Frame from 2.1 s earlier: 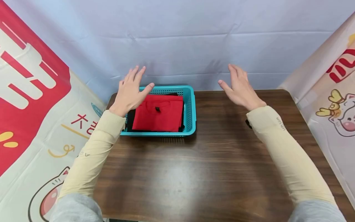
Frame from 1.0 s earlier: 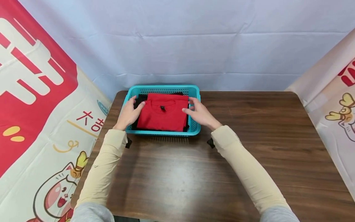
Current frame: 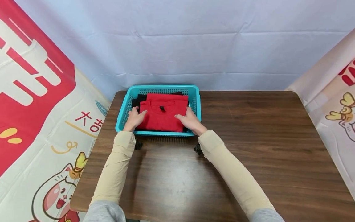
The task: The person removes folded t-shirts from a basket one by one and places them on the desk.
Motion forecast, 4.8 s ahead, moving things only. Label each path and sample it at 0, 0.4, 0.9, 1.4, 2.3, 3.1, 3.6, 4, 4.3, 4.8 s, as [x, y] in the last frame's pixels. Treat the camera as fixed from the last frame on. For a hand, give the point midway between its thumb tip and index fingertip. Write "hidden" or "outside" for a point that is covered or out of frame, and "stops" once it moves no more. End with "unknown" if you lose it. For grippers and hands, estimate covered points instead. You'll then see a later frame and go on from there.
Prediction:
left hand: [146, 109] [146, 110] [148, 112] [149, 112] [150, 111] [151, 110] [150, 106] [152, 109] stops

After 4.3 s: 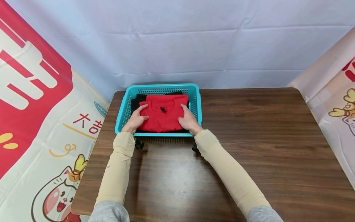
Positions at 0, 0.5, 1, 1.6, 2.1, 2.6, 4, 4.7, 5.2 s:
folded red t-shirt: [163, 114] [163, 114] [162, 114] [162, 114] [162, 114] [162, 114] [162, 111] [165, 111] [170, 107]
left hand: [152, 110] [153, 110] [153, 109] [154, 110] [154, 109] [153, 108] [153, 105] [156, 105] [160, 101]
right hand: [184, 110] [184, 110] [182, 110] [181, 110] [181, 110] [180, 109] [181, 105] [185, 104] [192, 99]

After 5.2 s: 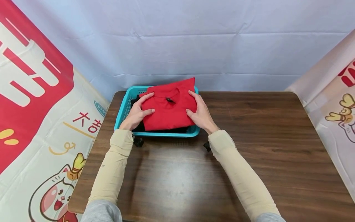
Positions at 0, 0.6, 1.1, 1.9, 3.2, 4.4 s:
folded red t-shirt: [168, 107] [180, 105] [191, 103] [207, 102] [227, 105] [232, 116]
left hand: [159, 102] [168, 99] [177, 97] [192, 98] [213, 102] [222, 110]
right hand: [190, 100] [204, 98] [216, 97] [233, 97] [255, 101] [259, 111]

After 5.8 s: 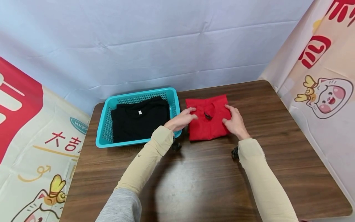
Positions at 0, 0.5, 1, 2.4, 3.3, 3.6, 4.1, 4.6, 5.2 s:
left hand: [201, 113] [200, 112] [200, 110] [200, 108] [189, 108] [169, 106] [140, 108] [124, 117] [122, 120]
right hand: [228, 111] [226, 111] [226, 111] [229, 109] [212, 108] [203, 104] [184, 104] [167, 112] [160, 117]

